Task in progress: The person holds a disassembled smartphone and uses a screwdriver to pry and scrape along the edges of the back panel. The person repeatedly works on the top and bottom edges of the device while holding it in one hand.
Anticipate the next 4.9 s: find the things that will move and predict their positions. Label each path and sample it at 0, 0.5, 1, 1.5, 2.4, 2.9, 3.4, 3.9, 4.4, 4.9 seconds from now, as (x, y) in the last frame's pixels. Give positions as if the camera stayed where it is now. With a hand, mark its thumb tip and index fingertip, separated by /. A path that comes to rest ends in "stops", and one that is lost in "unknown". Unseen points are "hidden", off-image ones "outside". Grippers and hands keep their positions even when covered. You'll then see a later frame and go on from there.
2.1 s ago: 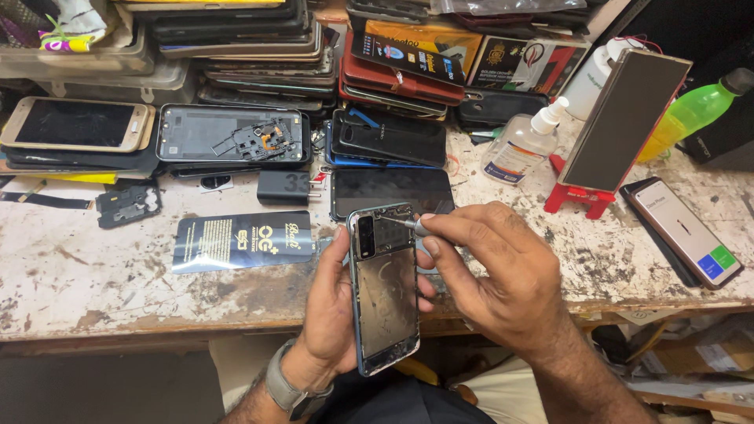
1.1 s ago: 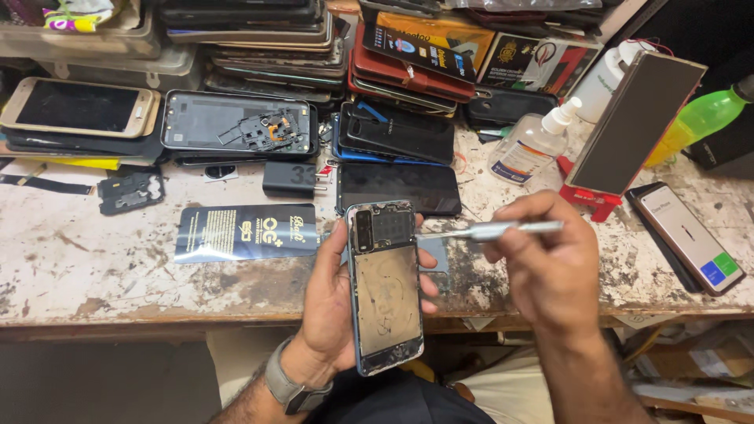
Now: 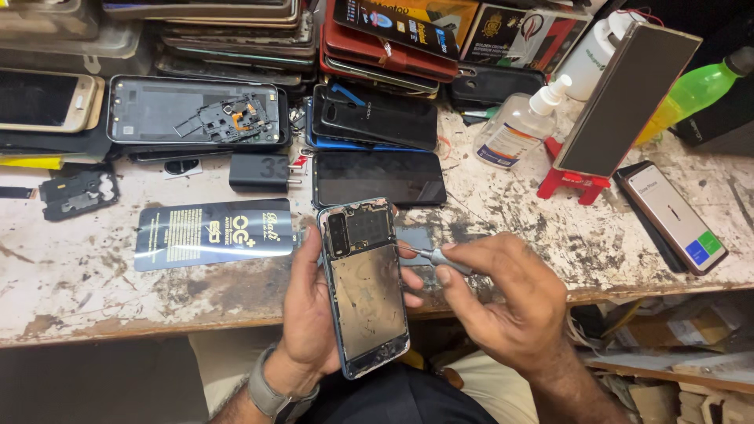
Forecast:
blue smartphone with back removed: (364, 287) (365, 289) (361, 285) (364, 287) (363, 293) (368, 317) stops
silver precision screwdriver: (439, 258) (433, 253) (415, 246) (427, 242) (432, 243) (422, 259) (429, 241) stops
left hand: (308, 227)/(395, 222) (311, 231)/(395, 229) (307, 231)/(388, 218) (311, 231)/(389, 218) (309, 232)/(397, 242) (309, 252)/(396, 248) (312, 257)/(394, 244) (316, 258)/(395, 247) (312, 260)/(392, 246) (310, 258)/(389, 243)
right hand: (447, 267)/(457, 249) (434, 264)/(443, 243) (426, 250)/(424, 224) (434, 249)/(431, 214) (433, 252)/(429, 228) (429, 271)/(423, 252) (438, 254)/(435, 236) (432, 255)/(433, 231) (436, 253)/(433, 222) (440, 248)/(434, 209)

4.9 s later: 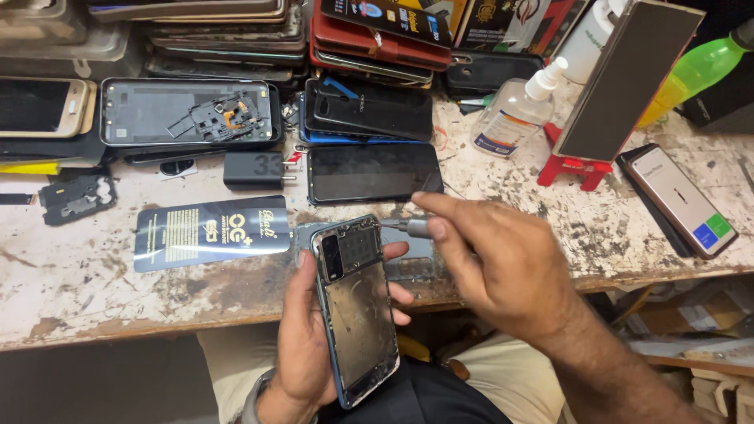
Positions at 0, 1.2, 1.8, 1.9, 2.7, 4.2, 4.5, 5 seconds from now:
silver precision screwdriver: (419, 227) (430, 226) (417, 238) (415, 238) (417, 229) (422, 240) (422, 246) (394, 248)
left hand: (301, 252)/(382, 234) (290, 256)/(374, 237) (307, 256)/(388, 237) (307, 257)/(388, 239) (306, 258)/(387, 240) (297, 255)/(376, 236) (306, 253)/(385, 236) (310, 257)/(399, 265)
right hand: (431, 238)/(423, 198) (435, 241)/(425, 224) (420, 250)/(416, 232) (417, 250)/(413, 231) (424, 237)/(421, 203) (430, 256)/(423, 238) (435, 269)/(430, 251) (406, 264)/(402, 245)

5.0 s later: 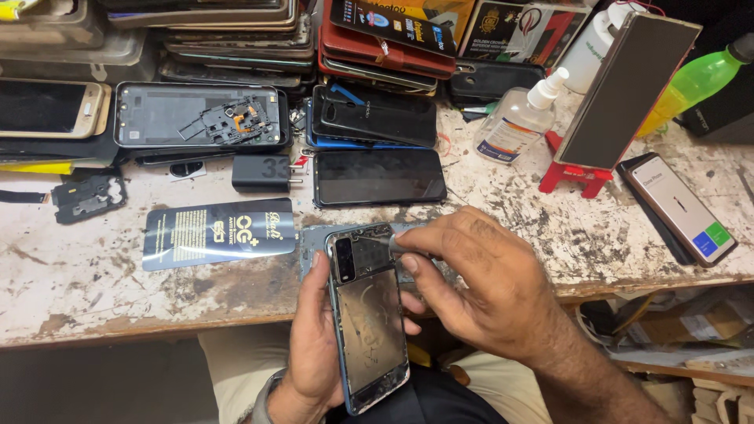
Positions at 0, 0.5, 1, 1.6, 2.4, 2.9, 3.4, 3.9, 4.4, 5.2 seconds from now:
blue smartphone with back removed: (368, 317) (370, 319) (367, 319) (365, 312) (371, 311) (368, 311) (366, 314) (372, 324) (370, 329) (372, 332)
silver precision screwdriver: (398, 245) (400, 245) (391, 245) (412, 237) (429, 236) (419, 240) (410, 250) (464, 228) (442, 233) (417, 272)
left hand: (316, 255)/(402, 265) (318, 257)/(403, 269) (322, 260)/(397, 267) (323, 252)/(397, 250) (329, 250)/(405, 252) (325, 251)/(399, 256) (315, 251)/(391, 237) (317, 251)/(404, 244) (319, 253)/(414, 263) (326, 258)/(421, 280)
right hand: (410, 261)/(406, 242) (425, 281)/(405, 256) (405, 267)/(400, 240) (415, 256)/(411, 216) (423, 256)/(429, 214) (433, 262)/(427, 247) (428, 272)/(421, 254) (477, 232)/(477, 211) (449, 239)/(451, 217) (419, 282)/(429, 259)

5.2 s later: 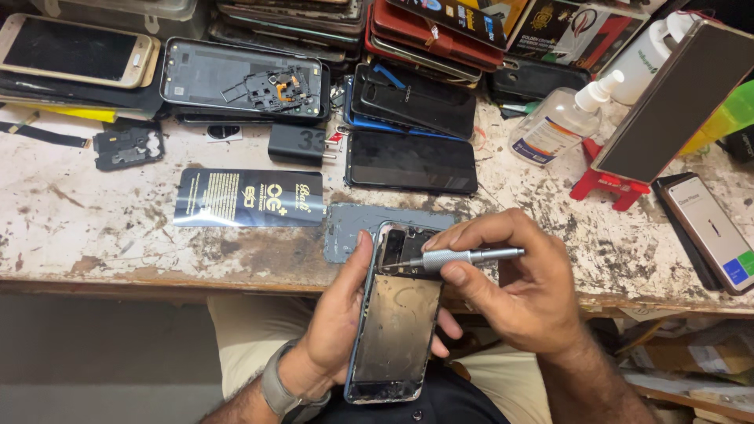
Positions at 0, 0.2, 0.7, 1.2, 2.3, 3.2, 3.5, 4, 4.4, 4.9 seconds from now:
blue smartphone with back removed: (395, 313) (395, 312) (398, 317) (398, 322) (405, 335) (403, 267) (405, 269) (406, 277) stops
silver precision screwdriver: (450, 258) (450, 258) (484, 243) (479, 253) (472, 257) (401, 304) (403, 306) (406, 308) (398, 311) (388, 315)
left hand: (356, 235)/(449, 268) (357, 234)/(450, 268) (357, 236)/(457, 274) (357, 242)/(457, 291) (363, 258)/(456, 306) (354, 259)/(371, 196) (361, 270)/(378, 204) (318, 290)/(386, 206) (334, 291)/(382, 209) (349, 296)/(384, 211)
right hand: (452, 268)/(464, 247) (455, 266)/(468, 243) (484, 252)/(503, 231) (479, 262)/(498, 244) (481, 261)/(491, 245) (394, 308)/(410, 277) (392, 310)/(403, 276) (411, 316)/(411, 286) (398, 320)/(405, 288) (382, 338)/(390, 302)

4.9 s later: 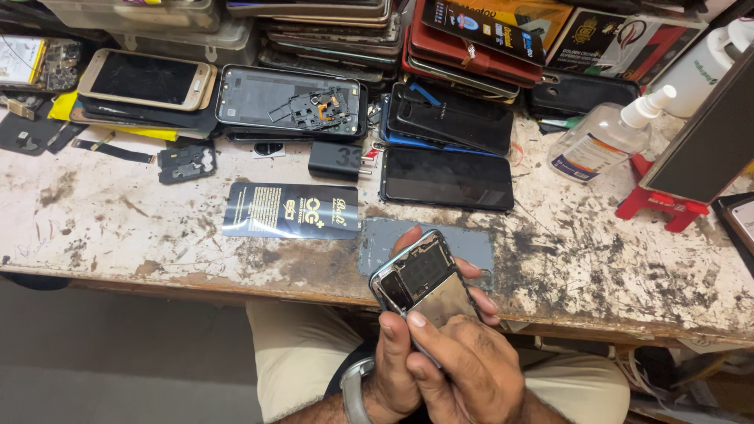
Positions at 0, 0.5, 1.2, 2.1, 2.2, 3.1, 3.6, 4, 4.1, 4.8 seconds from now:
blue smartphone with back removed: (434, 297) (427, 299) (432, 301) (433, 307) (430, 307) (429, 329) (429, 329) (422, 326) (415, 323) (408, 324)
silver precision screwdriver: (417, 334) (419, 327) (431, 327) (419, 334) (417, 334) (466, 306) (451, 322) (455, 290) (436, 278) (425, 248)
left hand: (378, 315)/(417, 229) (364, 316)/(411, 231) (344, 318)/(418, 232) (363, 319)/(424, 239) (362, 317)/(422, 240) (350, 301)/(425, 242) (351, 307)/(429, 241) (364, 293)/(422, 234) (361, 277)/(418, 230) (357, 257)/(417, 229)
right hand: (411, 357)/(419, 322) (421, 359)/(405, 327) (428, 356)/(425, 332) (411, 362)/(401, 336) (410, 361)/(401, 337) (464, 330)/(468, 301) (451, 336)/(454, 310) (462, 312)/(462, 284) (444, 304)/(446, 269) (418, 268)/(426, 241)

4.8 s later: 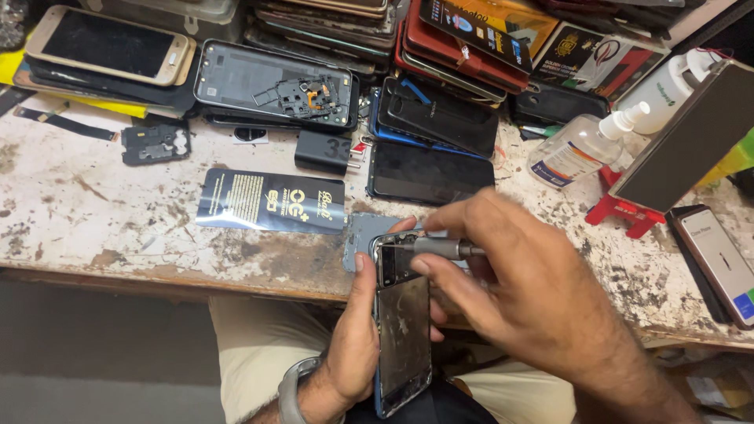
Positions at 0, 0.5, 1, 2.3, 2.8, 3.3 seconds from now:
silver precision screwdriver: (434, 246) (412, 239) (432, 234) (417, 233) stops
right hand: (427, 266)/(435, 239) (429, 271)/(429, 245) (422, 251)/(424, 227) (414, 250)/(425, 221) (407, 258)/(415, 215) (430, 253)/(429, 226)

